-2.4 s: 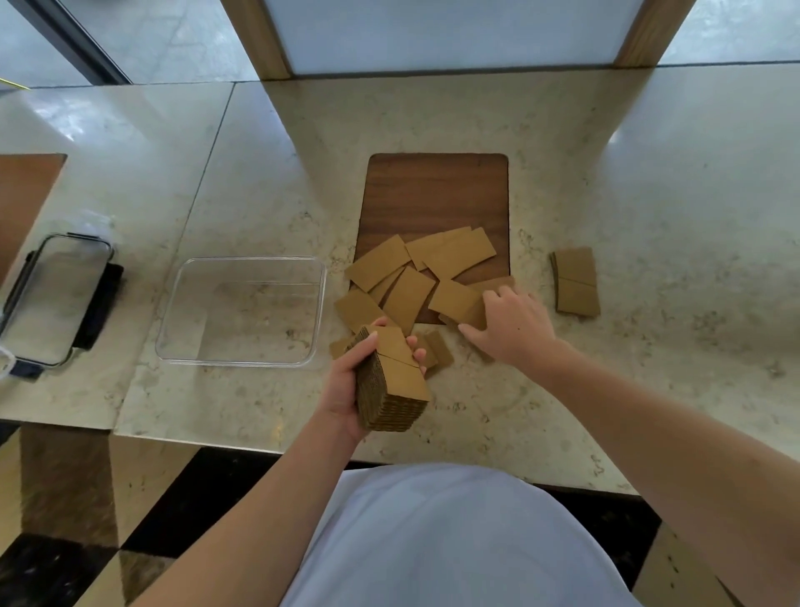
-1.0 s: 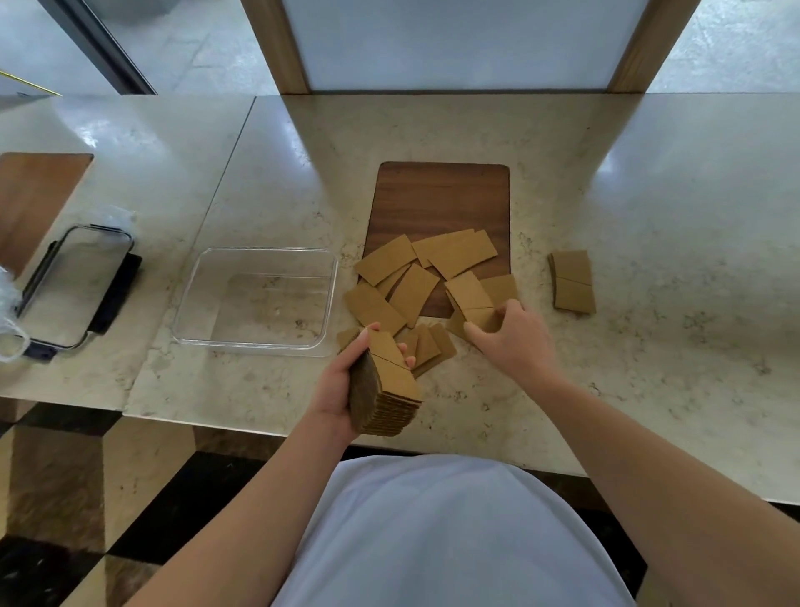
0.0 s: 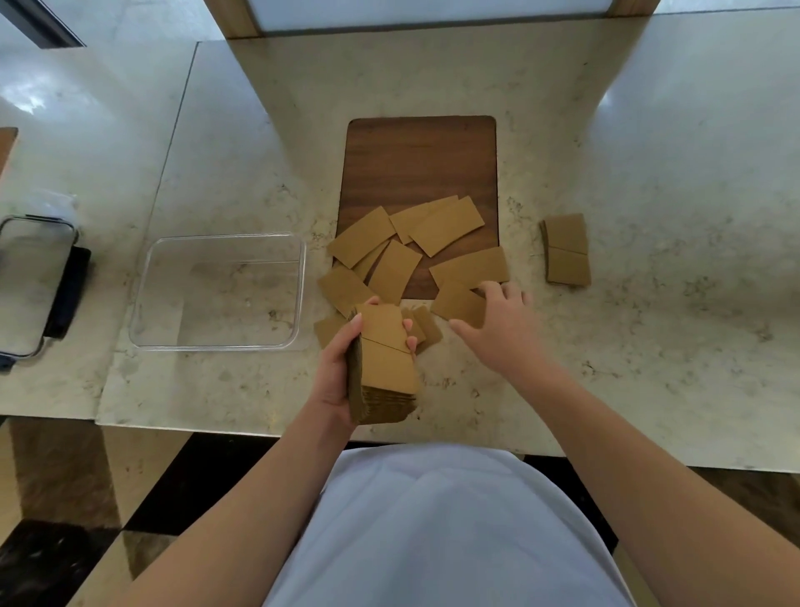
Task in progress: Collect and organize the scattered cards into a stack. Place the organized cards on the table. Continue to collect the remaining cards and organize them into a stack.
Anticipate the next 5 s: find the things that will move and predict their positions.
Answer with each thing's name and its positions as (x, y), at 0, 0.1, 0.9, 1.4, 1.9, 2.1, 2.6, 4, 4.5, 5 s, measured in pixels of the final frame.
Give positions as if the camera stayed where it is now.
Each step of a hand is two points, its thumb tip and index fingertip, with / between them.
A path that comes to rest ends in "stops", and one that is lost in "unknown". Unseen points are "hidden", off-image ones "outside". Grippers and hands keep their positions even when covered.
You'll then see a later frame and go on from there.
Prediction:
thick stack of brown cards: (382, 365) (386, 364) (406, 362) (418, 363) (544, 272) (570, 242) (580, 236) stops
brown card: (458, 304) (457, 307) (420, 335) hidden hidden hidden hidden hidden hidden hidden
brown card: (470, 268) (470, 268) (470, 268) (470, 268) (470, 268) (470, 268) (470, 268) (476, 243) (459, 294) hidden
left hand: (372, 317)/(386, 306) (378, 315)/(391, 305) (415, 324)/(420, 322) (425, 329)/(428, 302) (551, 234)/(515, 242) (569, 223)/(550, 237) (582, 218)/(566, 229) (478, 272)/(488, 270) (433, 296)/(429, 312) (345, 333)/(370, 333)
right hand: (452, 319)/(480, 290) (454, 329)/(483, 297) (407, 340)/(427, 346) (428, 360)/(418, 364) (551, 265)/(533, 271) (568, 236)/(566, 243) (580, 232)/(582, 240) (501, 250)/(488, 227) (453, 273)/(456, 291) (405, 336)/(404, 308)

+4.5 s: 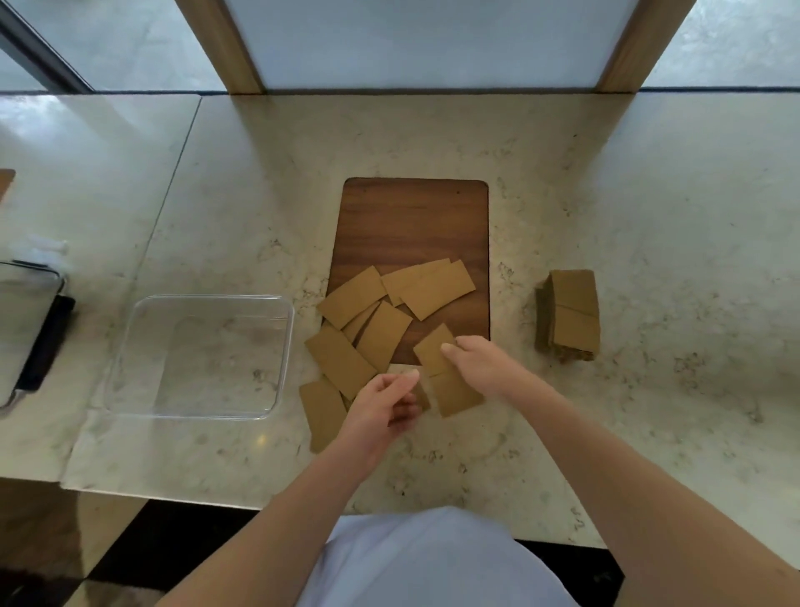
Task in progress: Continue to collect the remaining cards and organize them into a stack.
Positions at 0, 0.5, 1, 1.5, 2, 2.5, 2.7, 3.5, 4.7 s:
medium stack of brown cards: hidden (323, 459) (315, 471) (311, 484) (354, 461) (322, 452) (313, 470) (350, 483) (341, 461)
brown card: hidden (373, 405) (367, 410) (382, 405) (433, 418) hidden hidden hidden hidden
brown card: (322, 413) (322, 413) (322, 413) (322, 413) (322, 413) (322, 413) (348, 424) (392, 492) hidden
left hand: (419, 373)/(416, 386) (328, 408)/(354, 407) (314, 422)/(340, 423) (313, 439)/(335, 438) (359, 416)/(376, 419) (326, 419)/(330, 404) (301, 419)/(332, 431) (348, 414)/(391, 431) (348, 410)/(357, 413)
right hand: (441, 345)/(444, 361) (391, 407)/(391, 376) (366, 437)/(373, 384) (375, 428)/(396, 387) (434, 444)/(468, 417) (380, 410)/(409, 426) (351, 427)/(392, 396) (405, 457)/(409, 452) (385, 381)/(412, 357)

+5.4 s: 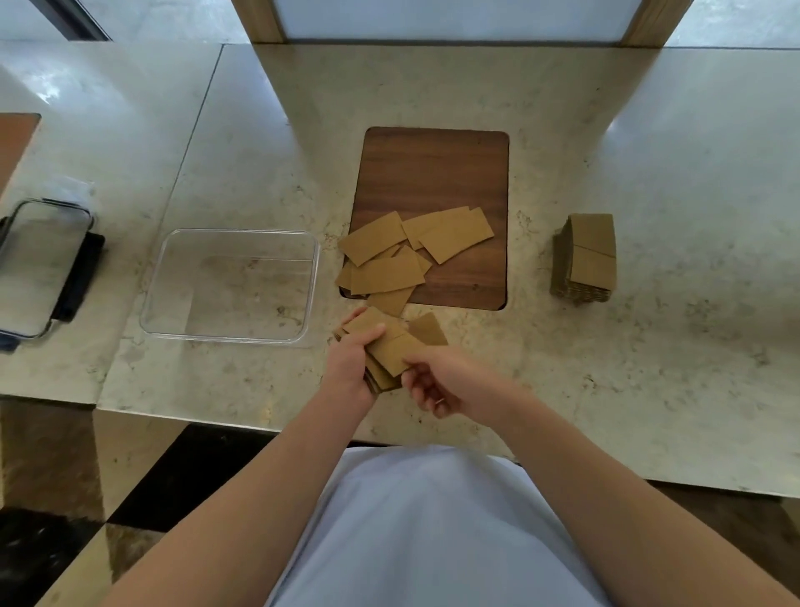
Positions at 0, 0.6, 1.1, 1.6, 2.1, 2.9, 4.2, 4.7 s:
medium stack of brown cards: (379, 358) (343, 390) (361, 386) (354, 390) (364, 385) (382, 316) (406, 381) (374, 346)
brown card: hidden (388, 347) (358, 370) hidden hidden hidden hidden hidden
brown card: (426, 330) (426, 330) (426, 330) (398, 348) (393, 315) hidden hidden hidden
brown card: (456, 235) (456, 235) (456, 235) (456, 235) (456, 235) (441, 237) (419, 327) hidden
left hand: (385, 333)/(374, 310) (337, 350)/(351, 345) (349, 333)/(367, 336) (333, 333)/(359, 338) (349, 330)/(367, 337) (367, 271)/(386, 280) (410, 316)/(425, 325) (351, 283)/(388, 292)
right hand: (403, 357)/(405, 388) (395, 363)/(412, 330) (344, 385)/(381, 394) (418, 354)/(411, 319) (394, 339)/(425, 343) (444, 266)/(439, 218) (413, 324)/(426, 286) (406, 274)/(420, 271)

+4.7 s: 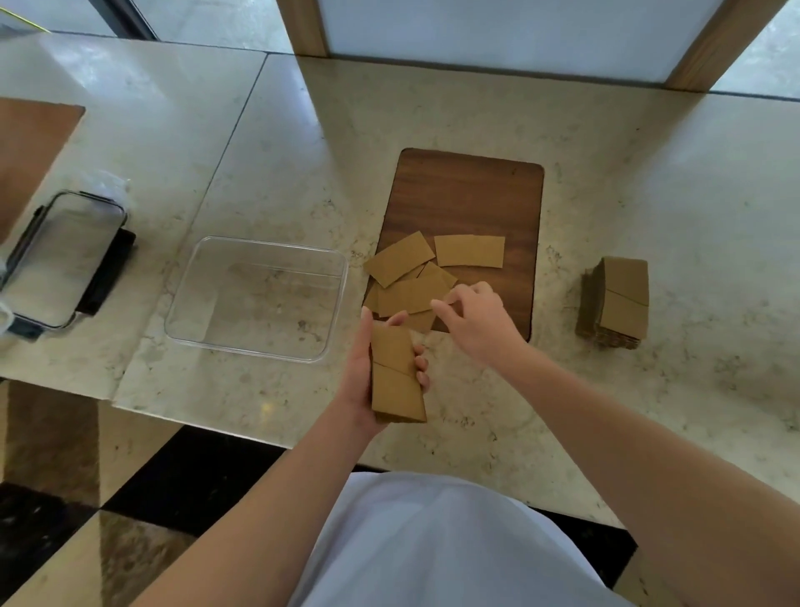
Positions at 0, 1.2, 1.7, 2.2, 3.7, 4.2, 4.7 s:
medium stack of brown cards: (396, 374) (399, 404) (411, 368) (396, 347) (412, 351) (386, 376) (389, 380)
brown card: (470, 250) (470, 250) (470, 250) (470, 250) (427, 309) hidden hidden
brown card: (411, 294) (442, 344) (413, 362) hidden hidden hidden hidden
brown card: (422, 308) (422, 308) (422, 308) (422, 308) (422, 308) (417, 329) (404, 342)
left hand: (380, 309)/(414, 320) (427, 359)/(436, 367) (435, 354)/(442, 349) (397, 296)/(407, 311) (416, 294)/(416, 310) (401, 345)/(390, 336) (368, 318)/(396, 330)
right hand: (433, 302)/(446, 299) (452, 315)/(459, 305) (427, 281)/(426, 273) (412, 271)/(390, 243) (434, 295)/(436, 293) (435, 330)/(407, 293) (409, 318)/(418, 337)

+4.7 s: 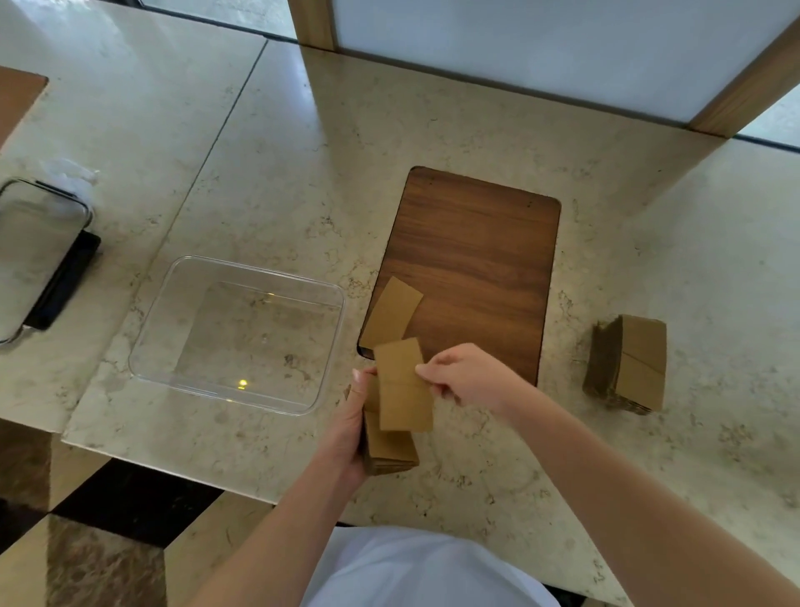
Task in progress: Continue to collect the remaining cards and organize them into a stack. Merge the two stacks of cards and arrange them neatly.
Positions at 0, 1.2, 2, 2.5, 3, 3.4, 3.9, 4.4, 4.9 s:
thick stack of brown cards: (630, 363) (630, 363) (630, 363) (630, 363) (655, 350) (651, 354) (654, 361) (658, 361) (629, 365)
medium stack of brown cards: (389, 438) (406, 412) (455, 429) (651, 364) (666, 329) (661, 337) hidden hidden hidden
brown card: (390, 314) (408, 400) hidden hidden hidden hidden hidden hidden hidden
left hand: (371, 367)/(399, 377) (432, 395)/(432, 375) (475, 411)/(464, 404) (631, 376)/(635, 378) (691, 350)/(654, 348) (678, 358)/(667, 364) (665, 331)/(671, 353) (716, 349)/(654, 286) (632, 347)/(637, 344)
right hand: (416, 368)/(423, 390) (412, 400)/(426, 421) (446, 423)/(459, 408) (639, 385)/(645, 359) (668, 347)/(648, 346) (671, 366)/(652, 353) (680, 342)/(675, 351) (703, 392)/(631, 406) (645, 372)/(627, 395)

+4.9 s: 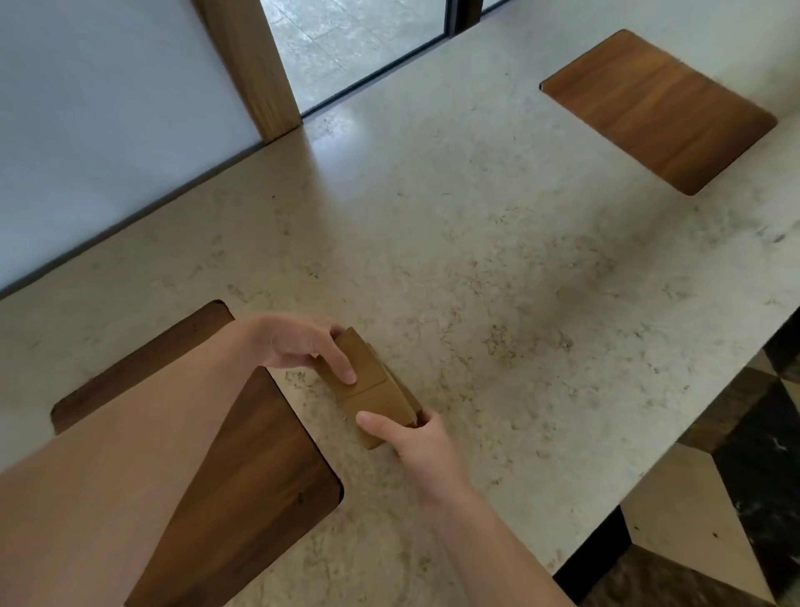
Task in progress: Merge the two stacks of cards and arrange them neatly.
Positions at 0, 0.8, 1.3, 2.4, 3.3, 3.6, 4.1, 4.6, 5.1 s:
thick stack of brown cards: (371, 388) (348, 456) outside outside outside outside outside outside outside
left hand: (348, 385)/(365, 361) (337, 519)/(316, 423) outside/(262, 569) outside outside outside/(277, 605) outside/(290, 588) outside/(317, 561) outside
right hand: (354, 419)/(400, 404) (359, 511)/(382, 399) outside/(340, 514) outside/(347, 526) outside/(331, 538) outside/(321, 562) outside/(326, 555) outside/(308, 573) outside

